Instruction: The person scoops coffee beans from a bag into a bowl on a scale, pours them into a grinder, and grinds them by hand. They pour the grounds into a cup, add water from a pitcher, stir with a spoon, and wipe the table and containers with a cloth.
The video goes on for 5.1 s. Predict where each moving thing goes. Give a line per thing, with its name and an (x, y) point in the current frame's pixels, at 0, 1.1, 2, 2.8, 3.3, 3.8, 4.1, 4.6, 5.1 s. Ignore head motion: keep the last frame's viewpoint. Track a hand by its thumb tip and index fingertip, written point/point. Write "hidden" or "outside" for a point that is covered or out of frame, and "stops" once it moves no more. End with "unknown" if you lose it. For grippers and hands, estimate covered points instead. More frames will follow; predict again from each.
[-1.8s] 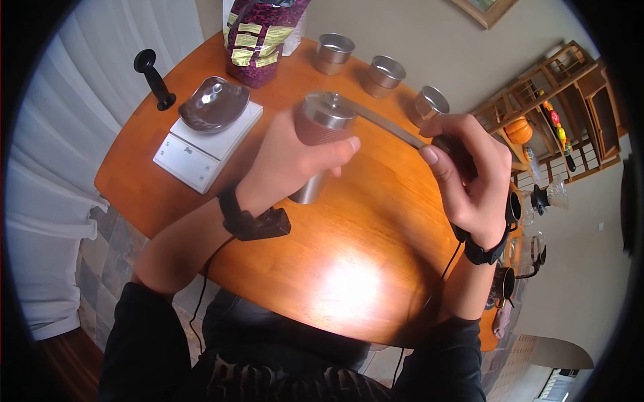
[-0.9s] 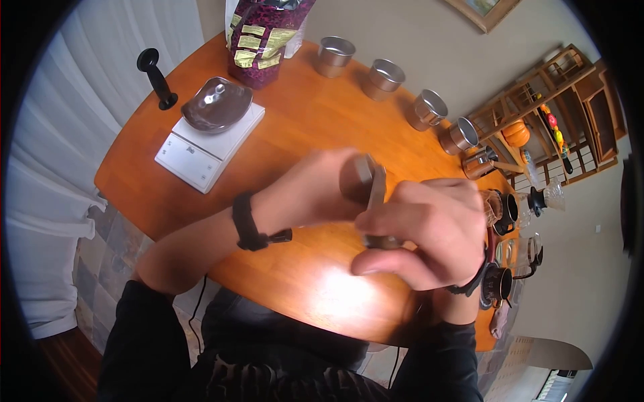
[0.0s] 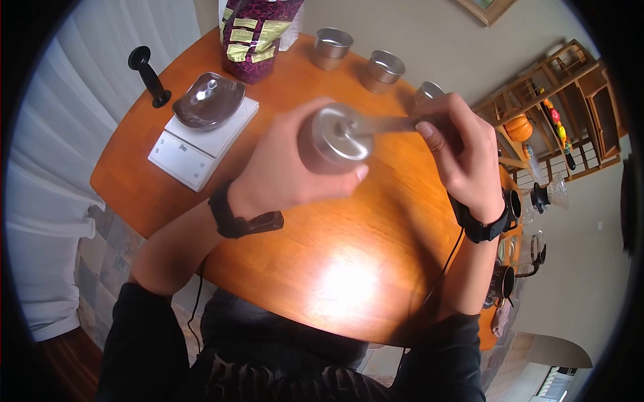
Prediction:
steel hand coffee grinder with brown grip: (326, 149) (336, 176) (342, 204) (304, 126) (312, 136) (335, 177) (346, 219) stops
left hand: (361, 175)/(351, 130) (369, 195)/(360, 164) (360, 232)/(370, 180) (343, 141)/(330, 111) (336, 140)/(332, 117) (355, 190)/(350, 160) (366, 229)/(371, 197) (363, 233)/(368, 200) (360, 231)/(369, 196)
right hand: (422, 125)/(427, 113) (343, 277)/(350, 233) (407, 119)/(417, 101) (423, 126)/(429, 111) (351, 218)/(365, 191) (333, 261)/(335, 240) (362, 201)/(380, 170) (395, 156)/(412, 133) (414, 134)/(424, 117)

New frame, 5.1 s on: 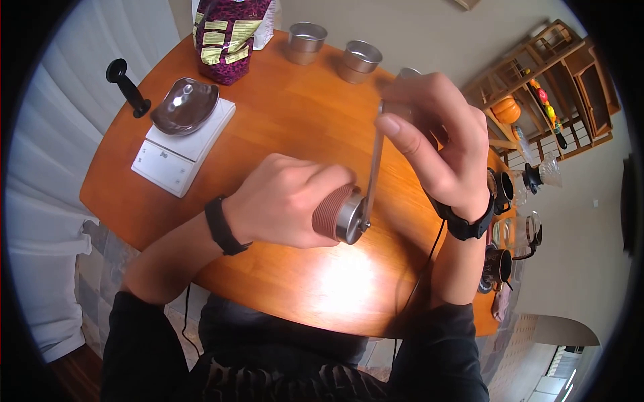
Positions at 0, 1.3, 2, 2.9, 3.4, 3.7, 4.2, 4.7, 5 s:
steel hand coffee grinder with brown grip: (322, 211) (278, 130) (277, 129) (307, 191) (327, 213) (313, 178) (285, 133) (277, 128) (280, 137)
left hand: (341, 224)/(346, 187) (314, 135)/(307, 112) (313, 134)/(306, 112) (337, 216)/(329, 176) (344, 233)/(347, 190) (341, 211)/(338, 149) (322, 142)/(310, 115) (313, 134)/(302, 113) (314, 135)/(305, 116)
right hand: (383, 119)/(393, 99) (379, 172)/(390, 155) (371, 177)/(388, 157) (315, 228)/(336, 177) (360, 120)/(371, 96) (380, 95)/(385, 81) (387, 115)/(392, 106) (394, 123)/(395, 113) (320, 210)/(327, 180)

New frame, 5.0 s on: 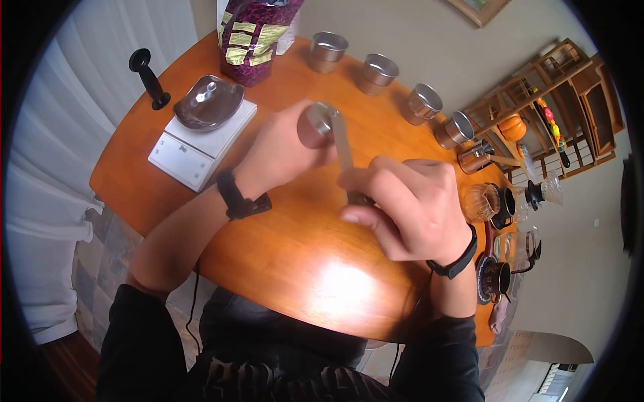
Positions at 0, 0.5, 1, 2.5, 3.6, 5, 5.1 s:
steel hand coffee grinder with brown grip: (307, 141) (322, 160) (347, 220) (343, 216) (334, 189) (312, 150) (300, 125)
left hand: (336, 142)/(329, 124) (352, 173)/(343, 145) (359, 238)/(363, 200) (360, 231)/(366, 192) (355, 204)/(357, 171) (345, 166)/(335, 125) (333, 137)/(323, 109)
right hand: (344, 211)/(353, 184) (333, 271)/(346, 222) (382, 158)/(404, 125) (404, 136)/(420, 117) (332, 282)/(337, 241) (420, 131)/(424, 116) (414, 143)/(417, 125)

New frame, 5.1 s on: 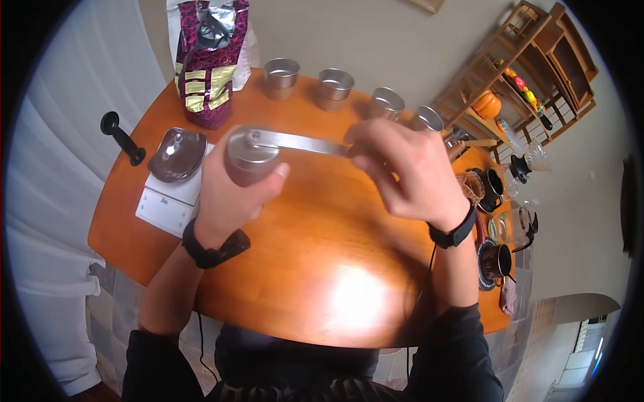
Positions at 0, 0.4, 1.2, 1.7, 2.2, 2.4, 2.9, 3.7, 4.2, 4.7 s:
steel hand coffee grinder with brown grip: (251, 168) (252, 170) (295, 233) (298, 230) (258, 180) (261, 183) (260, 183) (260, 185) (260, 185) (270, 192)
left hand: (284, 171)/(272, 145) (283, 169)/(273, 148) (330, 250)/(322, 217) (322, 253)/(315, 200) (294, 188)/(281, 157) (294, 186)/(283, 163) (293, 180)/(287, 160) (294, 182)/(287, 163) (295, 181)/(289, 161) (307, 194)/(294, 174)
right hand: (363, 159)/(360, 141) (350, 196)/(350, 174) (316, 233)/(303, 226) (352, 139)/(351, 119) (371, 165)/(369, 150) (374, 177)/(373, 162) (353, 212)/(353, 193) (345, 232)/(351, 196) (342, 235)/(348, 197) (312, 282)/(315, 258)

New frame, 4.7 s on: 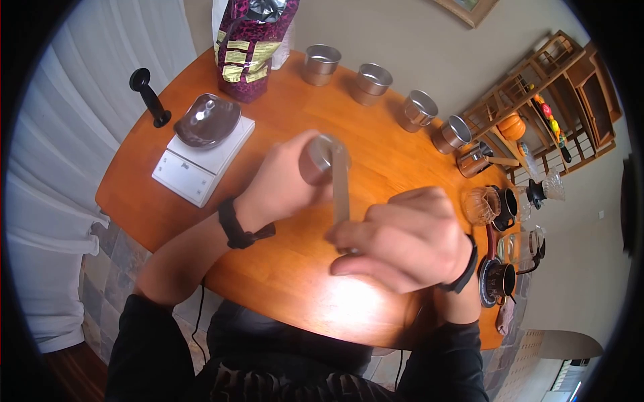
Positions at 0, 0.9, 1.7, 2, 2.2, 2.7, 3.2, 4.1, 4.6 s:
steel hand coffee grinder with brown grip: (309, 169) (329, 202) (326, 209) (304, 165) (294, 150) (299, 157) (318, 181) (334, 225) (322, 209)
left hand: (341, 178)/(331, 157) (351, 219)/(345, 187) (352, 235)/(350, 179) (341, 180)/(329, 140) (328, 158)/(320, 139) (333, 161)/(326, 139) (343, 194)/(335, 163) (363, 238)/(351, 205) (347, 227)/(348, 175)
right hand: (342, 265)/(350, 240) (325, 274)/(323, 244) (400, 133)/(406, 117) (416, 150)/(413, 132) (409, 170)/(405, 150) (388, 211)/(393, 178) (335, 281)/(332, 252) (353, 246)/(360, 233) (411, 141)/(414, 124)

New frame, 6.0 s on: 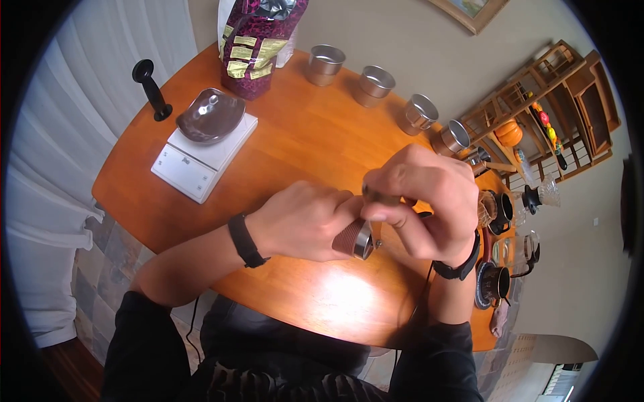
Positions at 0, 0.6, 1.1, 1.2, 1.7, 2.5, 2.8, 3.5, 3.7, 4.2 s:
steel hand coffee grinder with brown grip: (339, 232) (326, 198) (304, 154) (299, 147) (303, 156) (305, 157) (319, 175) (341, 227) (342, 229) (314, 161)
left hand: (355, 240)/(355, 213) (353, 221)/(351, 167) (340, 169)/(325, 131) (332, 155)/(318, 131) (336, 158)/(326, 142) (338, 157)/(329, 138) (340, 189)/(332, 159) (350, 241)/(351, 210) (357, 243)/(361, 207) (347, 175)/(332, 140)
right hand: (361, 209)/(381, 183) (403, 138)/(407, 115) (417, 153)/(414, 131) (411, 157)/(408, 138) (413, 171)/(410, 148) (383, 202)/(388, 176) (347, 261)/(353, 218) (368, 210)/(379, 178) (389, 169)/(395, 143) (407, 154)/(409, 139)

